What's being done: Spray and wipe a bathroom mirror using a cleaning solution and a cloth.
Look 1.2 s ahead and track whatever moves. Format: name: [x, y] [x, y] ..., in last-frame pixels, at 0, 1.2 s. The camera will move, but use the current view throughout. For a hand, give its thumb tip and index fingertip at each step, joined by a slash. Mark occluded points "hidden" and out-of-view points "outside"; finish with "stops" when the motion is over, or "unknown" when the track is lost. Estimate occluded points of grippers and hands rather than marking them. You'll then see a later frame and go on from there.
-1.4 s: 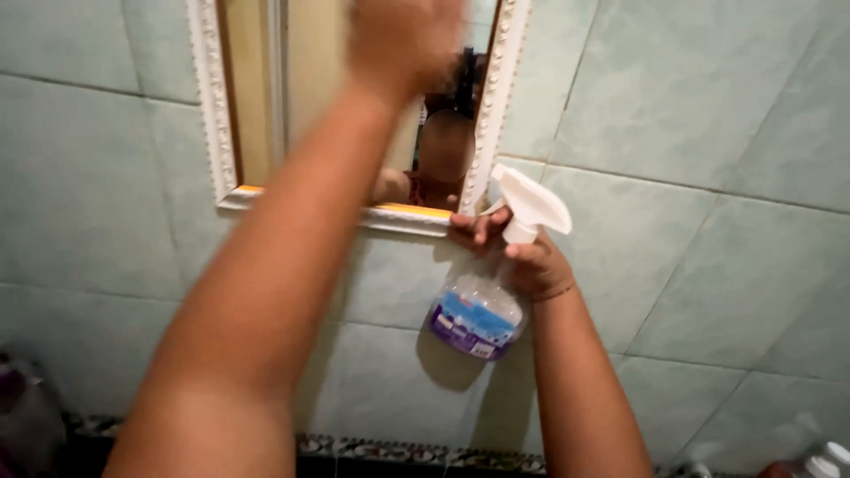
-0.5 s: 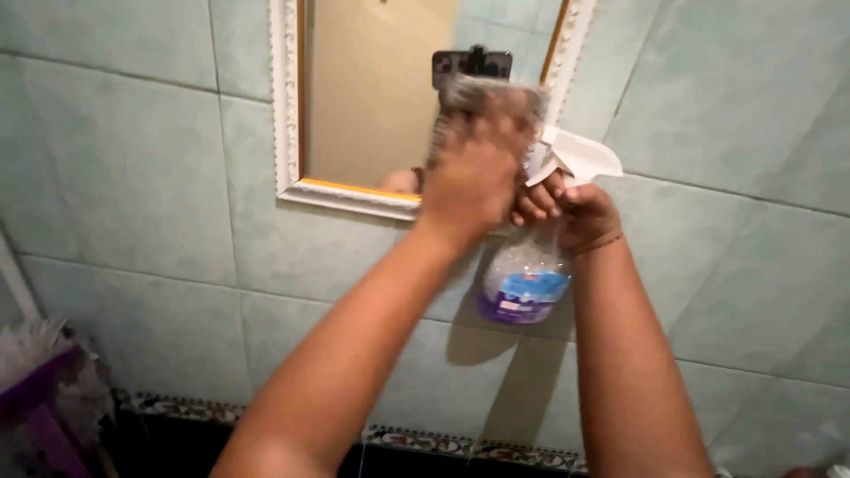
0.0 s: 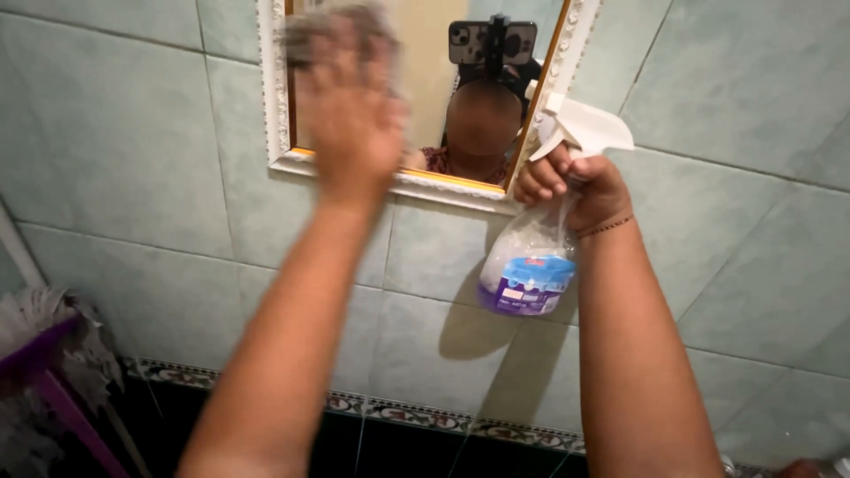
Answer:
gray checkered cloth: [341, 60] [320, 139]
left hand: [383, 96]/[379, 30] [335, 182]/[343, 162]

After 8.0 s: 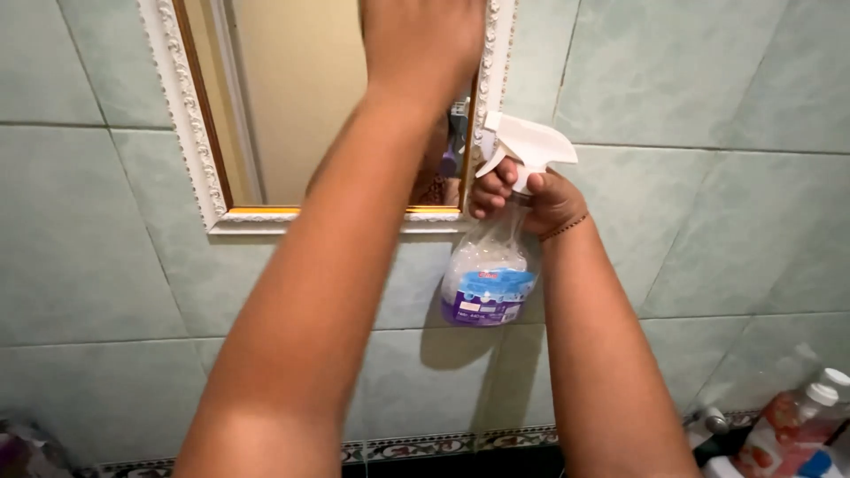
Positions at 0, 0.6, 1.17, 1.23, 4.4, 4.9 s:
clear spray bottle with white trigger: [499, 242] [496, 227] [493, 224] [493, 224] [500, 235] [502, 232]
gray checkered cloth: hidden [263, 106] [373, 105] [311, 96] hidden hidden
right hand: [539, 181]/[520, 183] [533, 165]/[516, 164] [531, 161]/[511, 161] [531, 159]/[510, 159] [550, 171]/[517, 164] [550, 169]/[521, 165]

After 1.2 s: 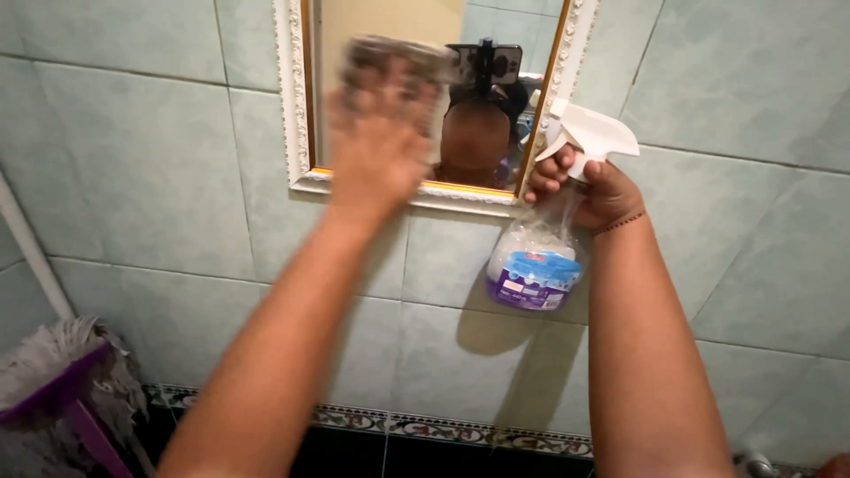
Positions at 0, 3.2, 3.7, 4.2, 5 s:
clear spray bottle with white trigger: [547, 226] [554, 236] [556, 233] [554, 232] [479, 163]
gray checkered cloth: [396, 90] hidden hidden hidden [486, 54]
right hand: [594, 166]/[572, 165] [612, 178]/[579, 170] [612, 176]/[582, 171] [608, 176]/[578, 169] [524, 75]/[510, 82]

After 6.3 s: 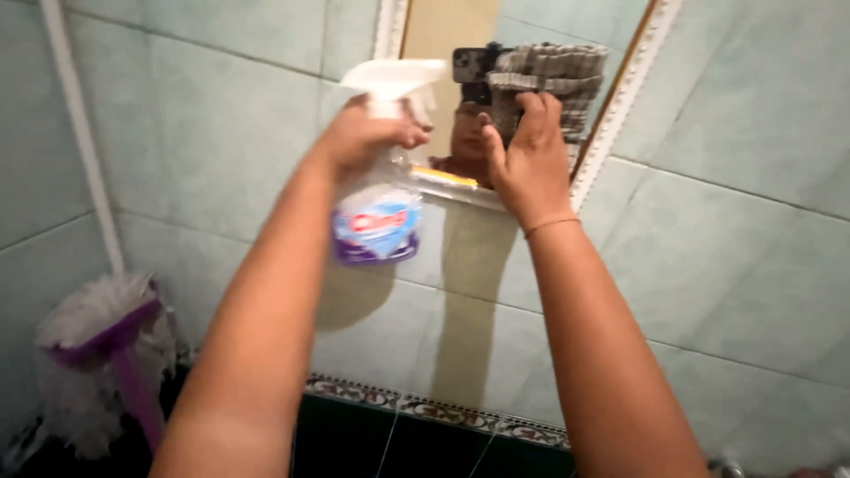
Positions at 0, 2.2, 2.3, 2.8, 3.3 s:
clear spray bottle with white trigger: [381, 179] [364, 194] stops
gray checkered cloth: [547, 96] hidden [501, 31] [604, 108] [527, 115]
left hand: [412, 136]/[422, 117] [355, 158]/[405, 116] [356, 156]/[401, 130] [354, 154]/[401, 135] [359, 153]/[395, 138]

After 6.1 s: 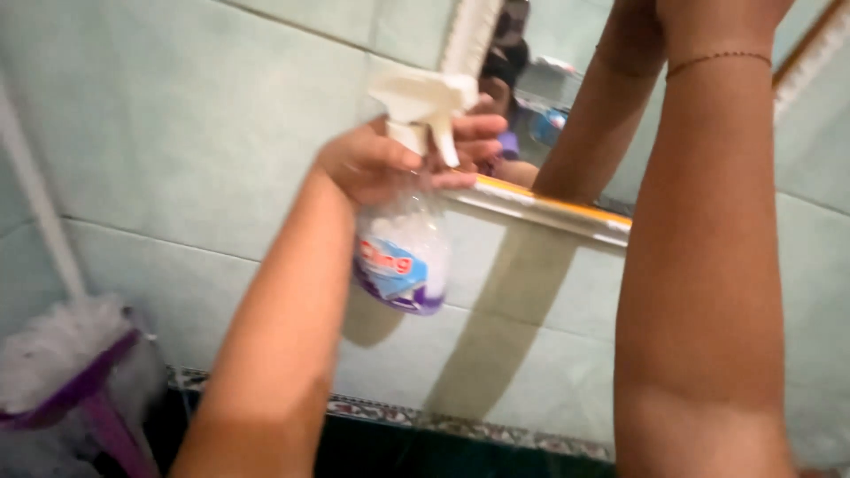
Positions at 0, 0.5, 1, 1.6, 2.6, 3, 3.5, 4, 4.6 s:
clear spray bottle with white trigger: [409, 210] [401, 213] [403, 210] [400, 206] [378, 192] [375, 195] [376, 200] stops
gray checkered cloth: hidden hidden hidden [626, 60] outside outside outside outside outside
left hand: [414, 168]/[482, 99] [412, 172]/[474, 110] [402, 171]/[463, 123] [391, 160]/[455, 112] [375, 133]/[442, 102] [376, 135]/[443, 87] [382, 143]/[449, 94] [376, 138]/[440, 102] [380, 149]/[444, 104]

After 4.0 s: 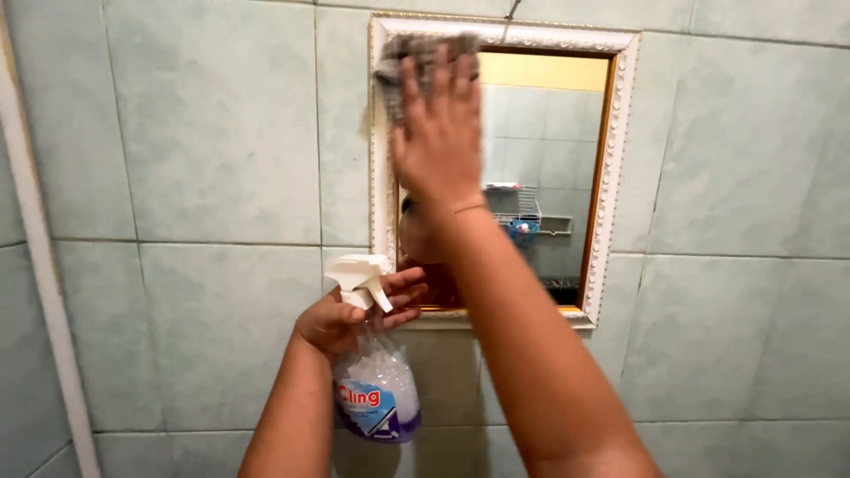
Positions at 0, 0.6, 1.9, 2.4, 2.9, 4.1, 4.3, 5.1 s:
clear spray bottle with white trigger: [372, 358] [372, 364] [454, 333] [447, 320] [572, 302] [608, 327] stops
gray checkered cloth: [428, 80] [560, 93] [486, 225] [454, 220] [426, 202] [456, 82] [525, 217] [516, 240]
left hand: [359, 314]/[405, 268] [363, 322]/[409, 268] [460, 277]/[463, 244] [462, 261]/[460, 242] [430, 236]/[437, 191] [488, 114]/[505, 74] [526, 248]/[561, 221] [522, 285]/[552, 255]
right hand: [416, 112]/[426, 59] [518, 120]/[550, 70] [482, 274]/[472, 233] [441, 322]/[457, 289] [579, 283]/[552, 267] [634, 293]/[593, 288] stops

